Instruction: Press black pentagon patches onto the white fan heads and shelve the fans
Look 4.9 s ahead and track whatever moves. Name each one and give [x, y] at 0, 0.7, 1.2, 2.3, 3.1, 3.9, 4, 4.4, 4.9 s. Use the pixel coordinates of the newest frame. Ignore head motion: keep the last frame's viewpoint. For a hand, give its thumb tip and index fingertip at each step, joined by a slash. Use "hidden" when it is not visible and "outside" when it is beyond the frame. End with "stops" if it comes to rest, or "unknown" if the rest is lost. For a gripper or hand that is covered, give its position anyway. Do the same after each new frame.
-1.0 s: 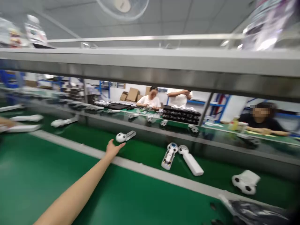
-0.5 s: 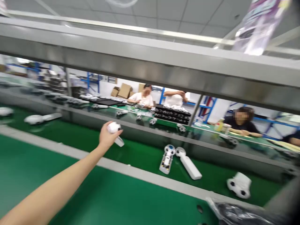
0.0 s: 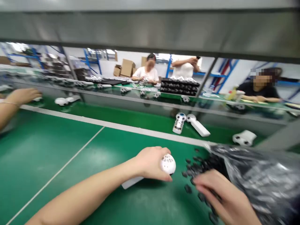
white handheld fan with soccer-ball head: [157, 169] [162, 171] [164, 170] [163, 154] [161, 154] [162, 155] [162, 154] [163, 154] [165, 155]
black pentagon patch: hidden hidden hidden hidden [172, 171] [171, 170] [170, 168] [168, 169] [165, 170]
left hand: [171, 183]/[171, 157] [174, 189]/[174, 158] [174, 182]/[177, 162] [171, 175]/[174, 153] [173, 176]/[172, 153] [170, 173]/[172, 153] [170, 171]/[172, 153] [169, 174]/[173, 153] [167, 174]/[176, 158]
right hand: [200, 187]/[194, 185] [176, 180]/[176, 181] [175, 181]/[174, 163] [185, 172]/[185, 173] [175, 172]/[175, 174] [173, 172]/[178, 168] [173, 170]/[179, 165] [192, 153]/[191, 154] [190, 162]/[191, 166]

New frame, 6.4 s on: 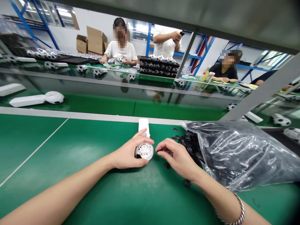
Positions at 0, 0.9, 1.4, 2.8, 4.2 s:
white handheld fan with soccer-ball head: [144, 142] [144, 142] [144, 142] [145, 142] [144, 134]
left hand: [145, 160]/[155, 145] [149, 161]/[155, 144] [147, 159]/[155, 148] [154, 162]/[156, 146] [143, 151]/[145, 131]
right hand: [160, 151]/[157, 152] [152, 156]/[153, 157] [150, 158]/[155, 155] [149, 156]/[155, 155] [171, 126]/[166, 129]

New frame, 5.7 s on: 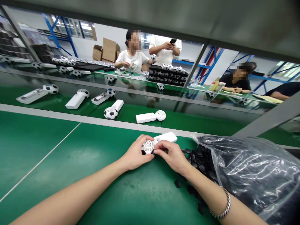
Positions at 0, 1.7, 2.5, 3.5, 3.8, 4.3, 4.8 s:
white handheld fan with soccer-ball head: [156, 142] [190, 123] stops
white handheld fan with soccer-ball head: [151, 117] [153, 155] [156, 164] [156, 164] [156, 163] stops
black pentagon patch: hidden hidden [173, 167] [165, 171] [164, 169] [162, 169] [163, 167]
left hand: [152, 155]/[155, 142] [148, 167]/[149, 148] [163, 172]/[164, 150] [166, 174]/[164, 150] [163, 170]/[164, 150] [164, 171]/[164, 150] [166, 169]/[165, 148]
right hand: [155, 150]/[155, 151] [184, 184]/[175, 184] [176, 168]/[173, 162] [168, 171]/[166, 172] [166, 169]/[170, 166] [166, 168]/[167, 153] [165, 166]/[167, 153]

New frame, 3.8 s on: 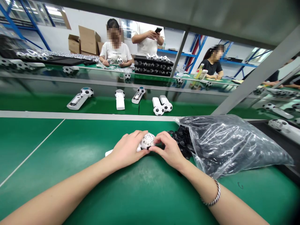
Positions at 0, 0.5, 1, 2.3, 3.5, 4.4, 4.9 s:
white handheld fan with soccer-ball head: [141, 144] [141, 144] [142, 142] [138, 135] [138, 136] [138, 135] [135, 134]
black pentagon patch: [149, 148] [147, 148] [148, 146] [139, 143] [139, 145] [138, 142] [136, 140]
right hand: [150, 148]/[154, 144] [150, 147]/[151, 135] [149, 145]/[151, 135] [163, 144]/[163, 144] [153, 146]/[151, 148] [150, 144]/[153, 135] [148, 140]/[146, 132]

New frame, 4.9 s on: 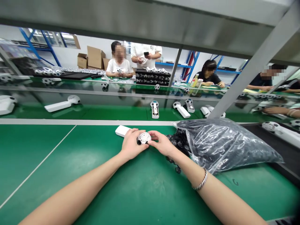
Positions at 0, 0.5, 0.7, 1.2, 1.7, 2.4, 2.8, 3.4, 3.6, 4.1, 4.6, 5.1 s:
white handheld fan with soccer-ball head: [138, 136] [144, 141] [145, 140] [147, 141] [146, 141] [147, 141] [145, 141] [146, 142] [146, 139] [150, 137] stops
left hand: [148, 145]/[146, 133] [151, 156]/[152, 139] [149, 155]/[154, 142] [144, 156]/[154, 145] [149, 157]/[153, 142] [148, 155]/[155, 143] [150, 158]/[153, 144] [152, 161]/[153, 143] [152, 157]/[150, 139] [147, 150]/[149, 136] [145, 150]/[150, 137] [148, 149]/[150, 138]
right hand: [149, 142]/[147, 135] [163, 151]/[163, 149] [161, 149]/[158, 145] [156, 152]/[153, 153] [153, 153]/[152, 155] [150, 154]/[154, 149] [151, 151]/[155, 151] [166, 137]/[165, 135] [168, 138]/[166, 140] [164, 142]/[166, 142] [166, 143]/[161, 142] [155, 146]/[152, 147]

